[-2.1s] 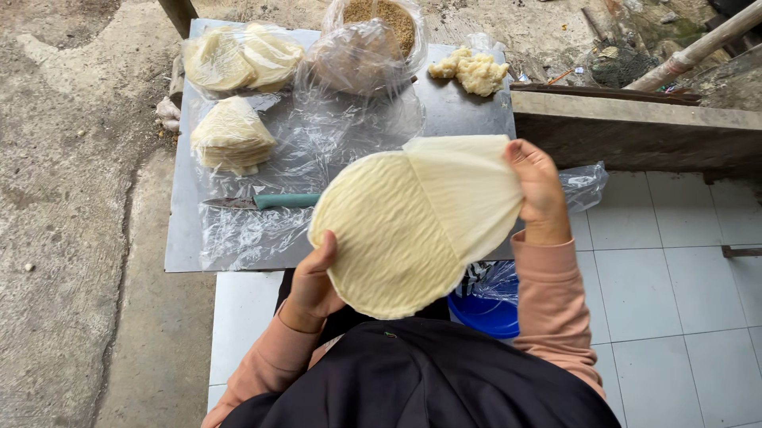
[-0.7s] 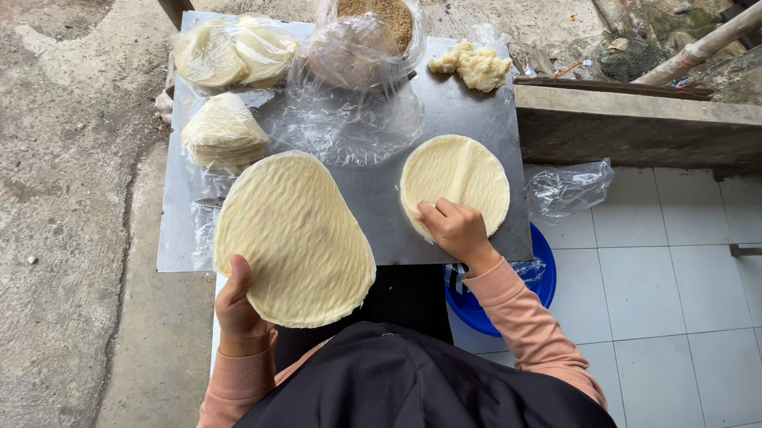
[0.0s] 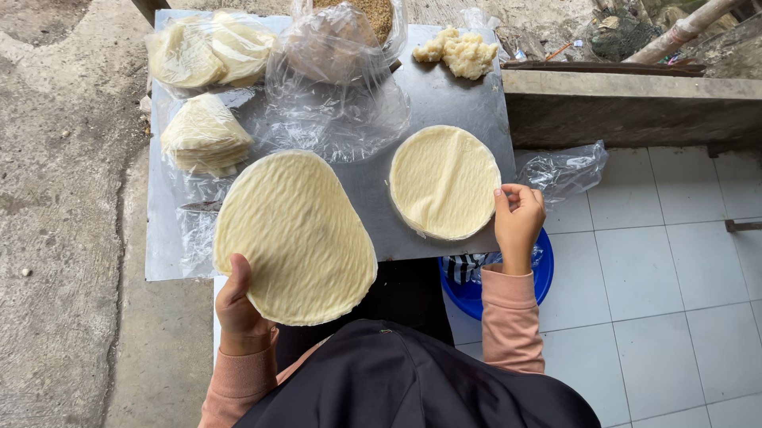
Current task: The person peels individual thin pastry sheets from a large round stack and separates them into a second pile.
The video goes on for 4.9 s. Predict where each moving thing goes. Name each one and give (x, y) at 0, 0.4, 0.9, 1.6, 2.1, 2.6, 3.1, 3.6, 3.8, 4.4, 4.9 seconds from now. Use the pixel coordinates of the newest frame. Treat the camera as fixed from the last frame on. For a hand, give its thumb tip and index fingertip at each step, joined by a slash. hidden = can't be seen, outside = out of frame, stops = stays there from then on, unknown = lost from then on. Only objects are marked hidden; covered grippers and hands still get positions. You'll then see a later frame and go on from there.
stack of round pastry sheets: (294, 239) (287, 241) (287, 242) (360, 202) (372, 213) (382, 208) (399, 220) (373, 241) (372, 241) (367, 220) (358, 222)
left hand: (236, 256)/(264, 226) (232, 259)/(257, 228) (232, 260)/(257, 229) (348, 215)/(362, 187) (355, 232)/(343, 192) (383, 242)/(377, 204) (383, 240)/(389, 201) (378, 241)/(370, 200) (371, 235)/(361, 196) (387, 246)/(381, 209) (391, 249)/(379, 215)
right hand: (498, 191)/(503, 188) (495, 185)/(503, 186) (500, 183)/(504, 186) (373, 249)/(374, 236) (368, 256)/(375, 238) (383, 261)/(400, 238) (425, 223)/(413, 216) (398, 225)/(384, 227) (399, 236)/(384, 232) (407, 229)/(397, 225) (392, 237)/(388, 239)

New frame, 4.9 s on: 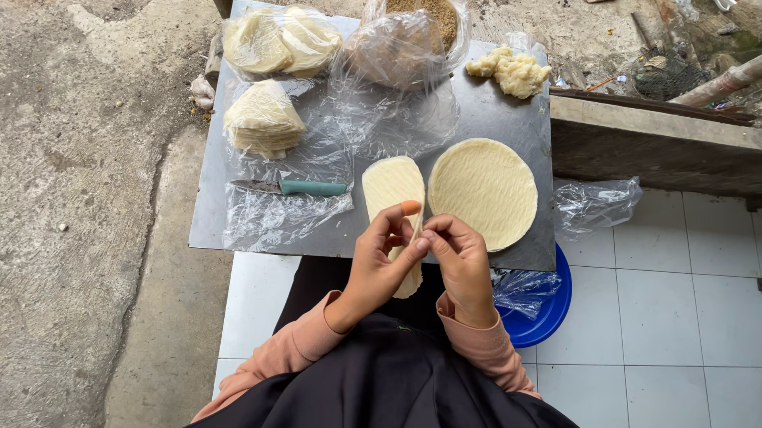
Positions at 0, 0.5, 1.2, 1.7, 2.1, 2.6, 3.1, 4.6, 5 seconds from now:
stack of round pastry sheets: (396, 214) (396, 218) (399, 228) (410, 218) (401, 223) (391, 215) (406, 246) (328, 179) (328, 179)
thin round pastry sheet: hidden hidden hidden hidden hidden (431, 209) (427, 235) (532, 151) (480, 190)
left hand: (426, 243)/(418, 209) (405, 235)/(406, 204) (382, 240)/(391, 206) (395, 216)/(394, 183) (401, 216)/(394, 186) (377, 211)/(385, 195) (399, 220)/(402, 193) (496, 174)/(511, 157) (436, 210)/(457, 202)
right hand: (426, 233)/(423, 234) (431, 232)/(421, 223) (431, 212)/(417, 203) (430, 222)/(419, 218) (446, 211)/(423, 205) (458, 193)/(456, 188) (422, 208)/(428, 207) (563, 202)/(564, 200) (508, 237)/(497, 231)

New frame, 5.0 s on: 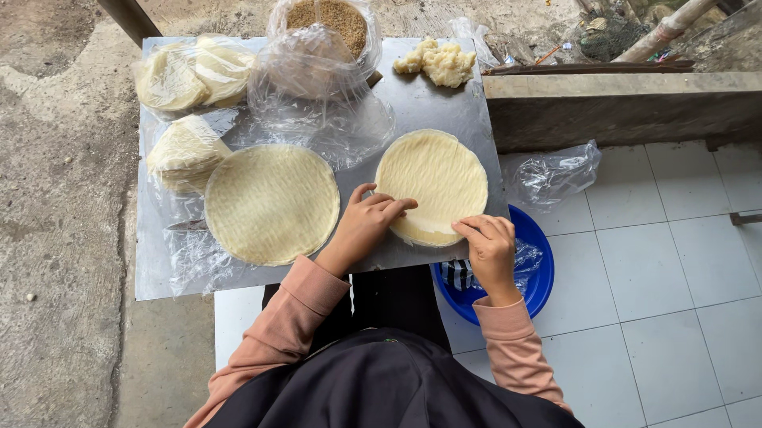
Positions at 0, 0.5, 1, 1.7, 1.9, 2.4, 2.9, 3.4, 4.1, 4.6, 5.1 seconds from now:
stack of round pastry sheets: (272, 203) (272, 203) (272, 203) (299, 194) (316, 199) (329, 243) (302, 206) (265, 210) stops
thin round pastry sheet: hidden hidden hidden hidden hidden (353, 245) (442, 194) (523, 200) (463, 142) (433, 185) (436, 191)
left hand: (393, 214)/(412, 202) (396, 216)/(416, 202) (226, 238)/(188, 217) (291, 233)/(266, 201) (312, 243)/(296, 204) (330, 240)/(314, 205) (236, 216)/(232, 200) (334, 226)/(269, 169) (424, 160)/(442, 129) (401, 212)/(422, 198) (375, 220)/(393, 199)
right hand: (468, 229)/(456, 225) (477, 235)/(461, 227) (330, 252)/(327, 238) (305, 224)/(304, 218) (345, 198)/(343, 196) (336, 206)/(340, 205) (501, 144)/(500, 156) (524, 180)/(524, 181) (493, 183)/(490, 178) (469, 231)/(457, 223) (477, 237)/(460, 222)

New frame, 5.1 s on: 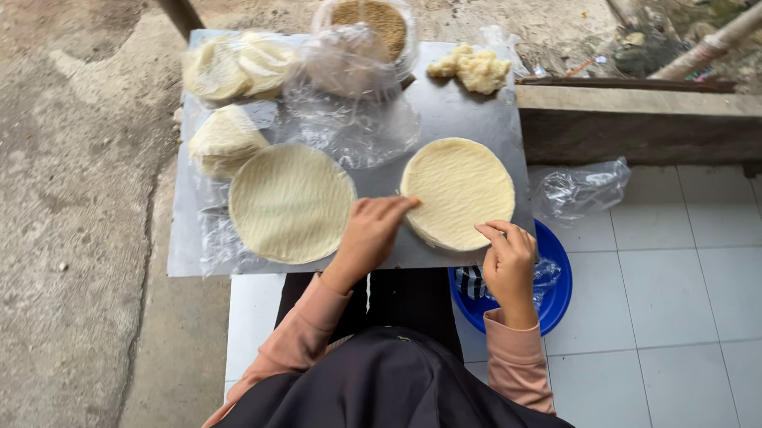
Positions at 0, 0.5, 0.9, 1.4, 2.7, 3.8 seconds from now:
stack of round pastry sheets: (292, 203) (291, 201) (298, 199) (309, 195) (342, 222) (354, 190)
thin round pastry sheet: hidden hidden hidden hidden (363, 230) (459, 182)
left hand: (394, 218)/(414, 198) (238, 238)/(220, 211) (271, 232)/(244, 201) (298, 226)/(273, 198) (346, 214)/(330, 184) (297, 166)/(284, 144)
right hand: (496, 241)/(479, 225) (275, 253)/(274, 236) (283, 228)/(278, 225) (311, 222)/(304, 221) (362, 206)/(360, 204) (518, 137)/(505, 150)

